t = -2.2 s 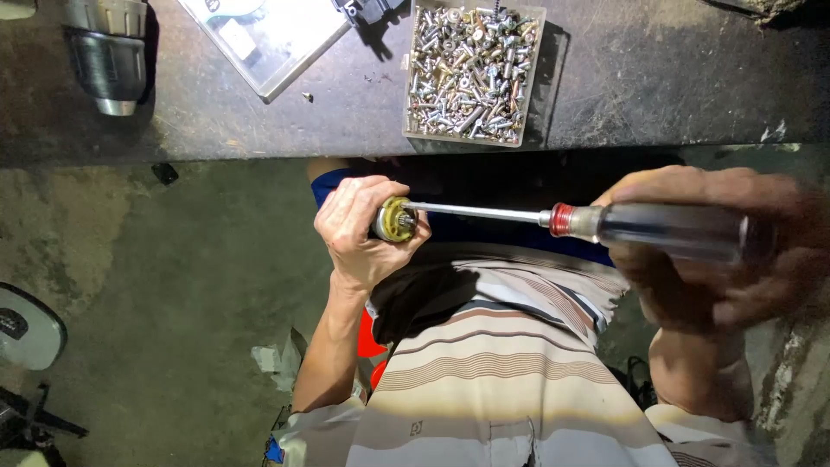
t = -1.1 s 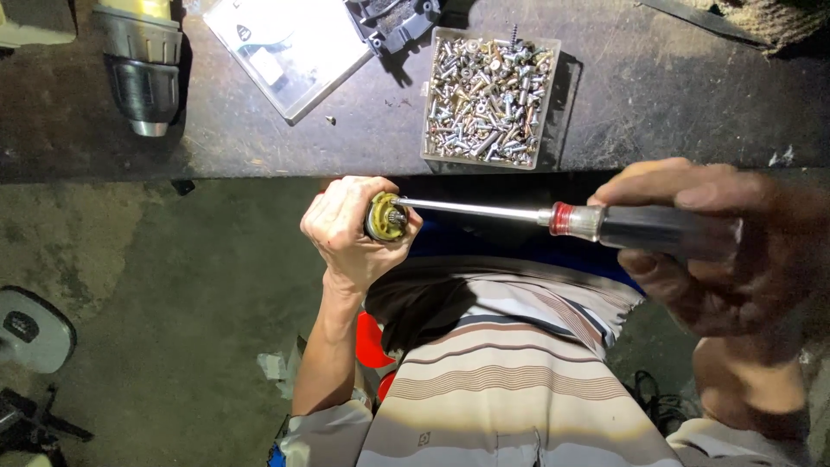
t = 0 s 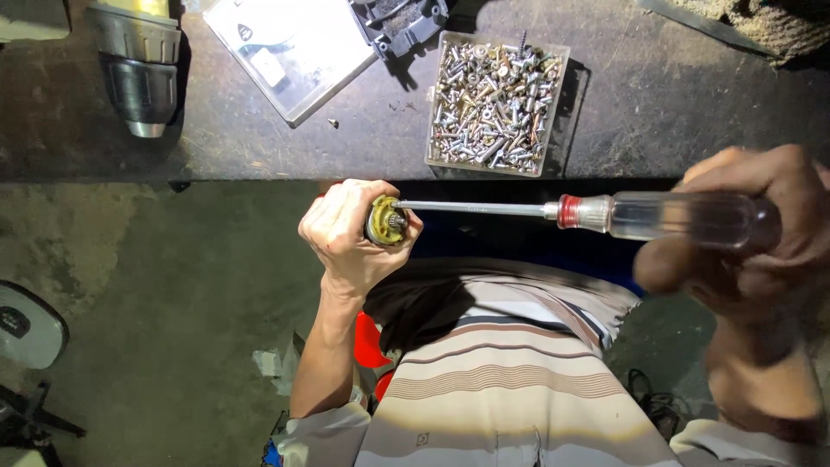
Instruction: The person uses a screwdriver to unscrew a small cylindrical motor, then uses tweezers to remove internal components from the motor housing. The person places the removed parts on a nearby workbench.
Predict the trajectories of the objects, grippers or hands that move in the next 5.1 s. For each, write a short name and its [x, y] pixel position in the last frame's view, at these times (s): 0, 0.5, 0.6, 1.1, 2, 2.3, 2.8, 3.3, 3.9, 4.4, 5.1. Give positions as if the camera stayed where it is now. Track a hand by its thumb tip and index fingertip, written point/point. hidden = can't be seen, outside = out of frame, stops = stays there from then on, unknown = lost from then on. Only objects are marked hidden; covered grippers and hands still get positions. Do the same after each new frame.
screwdriver with clear handle and red collar: [576, 213] [576, 203] [575, 202] [571, 210] [568, 212] [571, 200] [571, 206] [564, 204] [569, 215] [565, 203] [559, 207]
right hand: [642, 267]/[686, 201] [696, 252]/[704, 159] [661, 230]/[704, 158] [640, 237]/[706, 172] [626, 233]/[672, 196] [680, 284]/[694, 167] [655, 279]/[717, 171] [644, 274]/[667, 167] [630, 239]/[666, 212] [614, 235]/[624, 199] [596, 234]/[640, 175]

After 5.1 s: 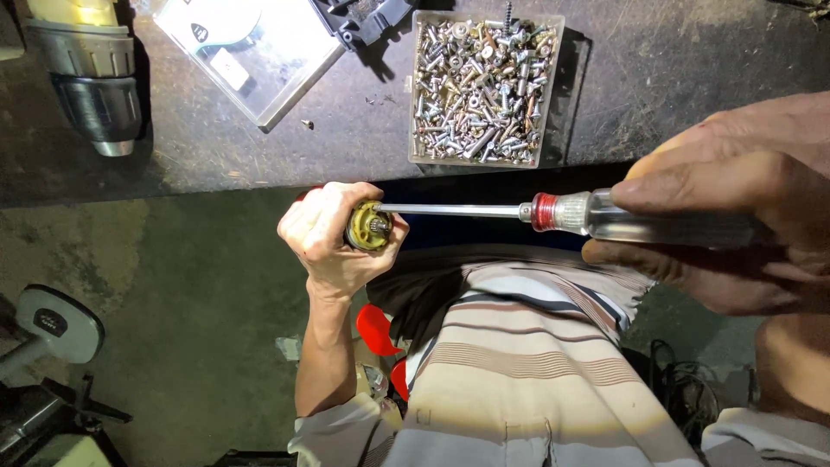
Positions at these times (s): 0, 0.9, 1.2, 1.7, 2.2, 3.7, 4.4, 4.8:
small cylindrical motor with yellow end plate: [368, 226] [366, 230] [366, 228] [360, 233] [270, 177] [269, 155] [266, 158] [271, 163]
screwdriver with clear handle and red collar: [551, 213] [553, 219] [552, 227] [556, 227] [508, 238] [457, 218] [456, 214] [470, 200]
left hand: [387, 209]/[379, 197] [384, 213]/[374, 204] [386, 210]/[374, 201] [375, 213]/[372, 210] [293, 156]/[297, 135] [298, 154]/[296, 134] [298, 158]/[293, 150] [303, 167]/[299, 157]
right hand: [594, 240]/[640, 177] [606, 198]/[620, 182] [571, 216]/[630, 199] [531, 231]/[639, 211] [516, 258]/[545, 241] [465, 245]/[485, 219] [470, 237]/[482, 213] [497, 220]/[500, 182]

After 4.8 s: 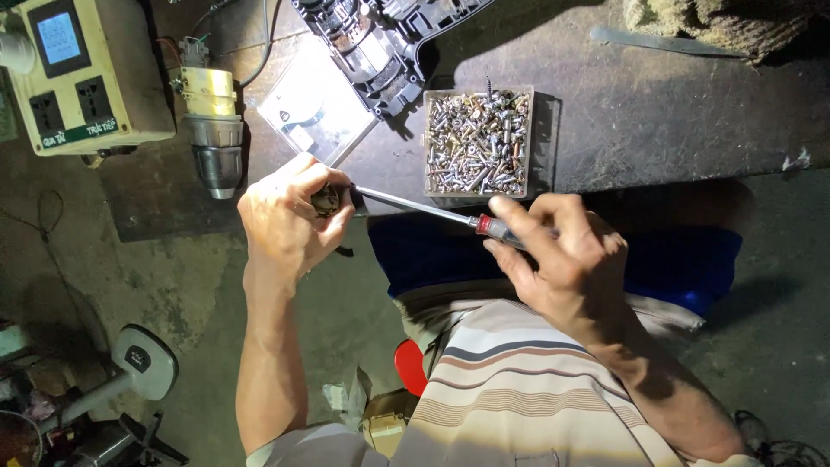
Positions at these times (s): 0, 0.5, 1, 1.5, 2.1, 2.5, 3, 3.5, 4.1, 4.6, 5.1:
small cylindrical motor with yellow end plate: [327, 200] [326, 202] [311, 221] [321, 235] [323, 239] [321, 237] [306, 230] [407, 243] [470, 270] [464, 275] [466, 276]
screwdriver with clear handle and red collar: [473, 222] [472, 222] [502, 237] [462, 238] [447, 225] [446, 217] [501, 195] [462, 268] [501, 280] [508, 282] [497, 281]
small loose screw: hidden [356, 189] [358, 228] [309, 256] [297, 252] [298, 245] hidden hidden hidden hidden hidden
left hand: [350, 204]/[347, 195] [348, 202]/[351, 186] [344, 209]/[302, 169] [351, 219]/[315, 182] [352, 233]/[324, 184] [346, 232]/[323, 184] [337, 232]/[297, 193] [442, 248]/[386, 196] [488, 326]/[461, 243] [488, 287]/[464, 252] [489, 287]/[470, 253]
right hand: [499, 239]/[495, 205] [514, 246]/[540, 220] [556, 252]/[605, 227] [527, 245]/[588, 212] [499, 230]/[573, 191] [491, 207]/[557, 164] [569, 187]/[643, 140] [422, 296]/[437, 228] [455, 291]/[469, 240] [476, 285]/[469, 267] [475, 273]/[467, 276]

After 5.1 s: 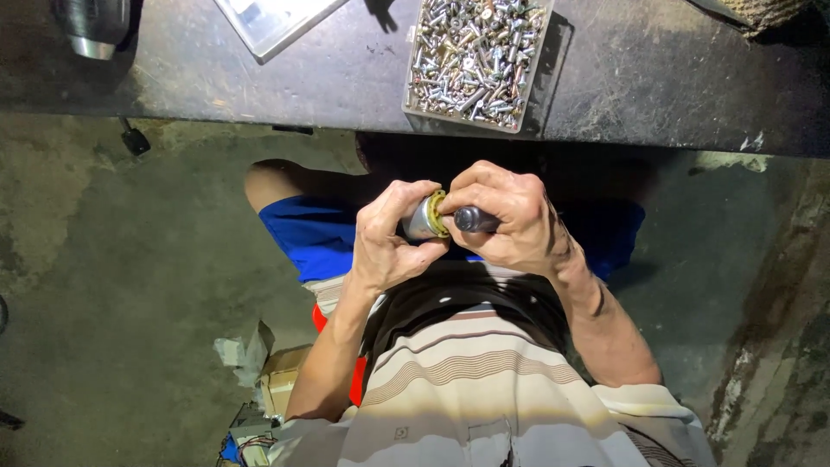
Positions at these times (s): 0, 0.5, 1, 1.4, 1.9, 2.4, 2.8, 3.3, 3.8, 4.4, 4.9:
small cylindrical motor with yellow end plate: [427, 215] [432, 220] [434, 222] [434, 224] [445, 222] [425, 217] [433, 222] [432, 221] [420, 215] [424, 213] [418, 205]
screwdriver with clear handle and red collar: [471, 219] [485, 215] [486, 220] [495, 221] [499, 193] [619, 280] [588, 249] [581, 248] [583, 199] [577, 205] [578, 212]
left hand: [449, 231]/[437, 188] [459, 236]/[446, 194] [466, 238]/[451, 195] [467, 239]/[452, 195] [474, 238]/[460, 195] [463, 219]/[449, 196] [468, 225]/[460, 202] [466, 227]/[460, 202] [457, 214]/[444, 194] [451, 207]/[441, 193] [444, 202]/[430, 189]
right hand: [447, 209]/[438, 211] [448, 224]/[447, 217] [447, 227]/[442, 218] [449, 224]/[443, 222] [456, 223]/[458, 198] [782, 396]/[707, 354] [800, 338]/[694, 296] [767, 329]/[676, 294] [717, 211]/[673, 173] [615, 262]/[639, 171] [703, 253]/[738, 254]

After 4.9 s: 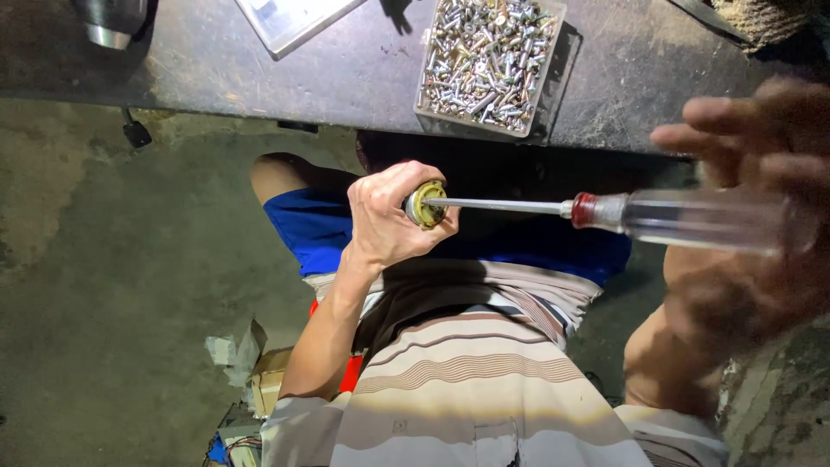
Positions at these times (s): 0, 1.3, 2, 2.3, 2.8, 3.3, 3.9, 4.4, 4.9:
small cylindrical motor with yellow end plate: [425, 204] [301, 111] [304, 113] [306, 115] [305, 119] [300, 117] [304, 118] stops
screwdriver with clear handle and red collar: [590, 210] [488, 166] [484, 162] [491, 168] [497, 170] [499, 156] [491, 179] [490, 187] [492, 193]
left hand: [450, 201]/[438, 188] [346, 130]/[298, 91] [362, 124]/[293, 99] [357, 122]/[294, 101] [354, 124]/[290, 102] [352, 122]/[292, 98] [366, 120]/[285, 102] stops
right hand: [711, 252]/[745, 252] [563, 203]/[588, 164] [531, 206]/[565, 170] [523, 195]/[570, 186] [495, 193]/[539, 172] [521, 168]/[509, 143] [490, 196]/[514, 160] [489, 203]/[520, 178] [487, 214]/[514, 184]

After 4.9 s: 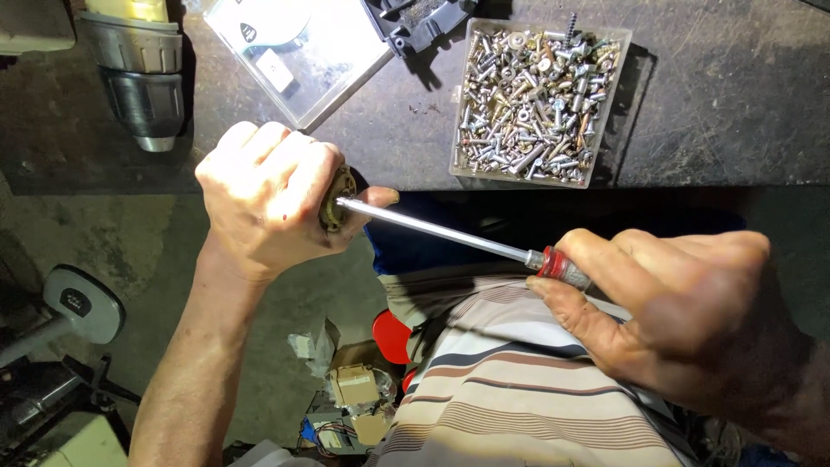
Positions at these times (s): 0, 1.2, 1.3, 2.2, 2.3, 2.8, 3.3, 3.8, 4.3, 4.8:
screwdriver with clear handle and red collar: [539, 261] [526, 258] [526, 256] [525, 256] [525, 254] [539, 238] [528, 233] [530, 232] [543, 219] [553, 235]
left hand: [398, 191]/[314, 188] [401, 188]/[321, 179] [398, 186]/[321, 174] [361, 155]/[325, 172] [363, 153]/[325, 172] [370, 174]/[323, 171] [377, 180]/[320, 177] [387, 184]/[320, 176] [370, 175]/[326, 179] [366, 172]/[326, 176]
right hand: [535, 285]/[565, 251] [527, 274]/[536, 242] [526, 272]/[536, 243] [536, 253]/[545, 242] [525, 268]/[539, 232] [535, 246]/[556, 220] [521, 244]/[540, 216] [528, 237]/[540, 216] [560, 219]/[557, 219] [568, 229]/[568, 233]

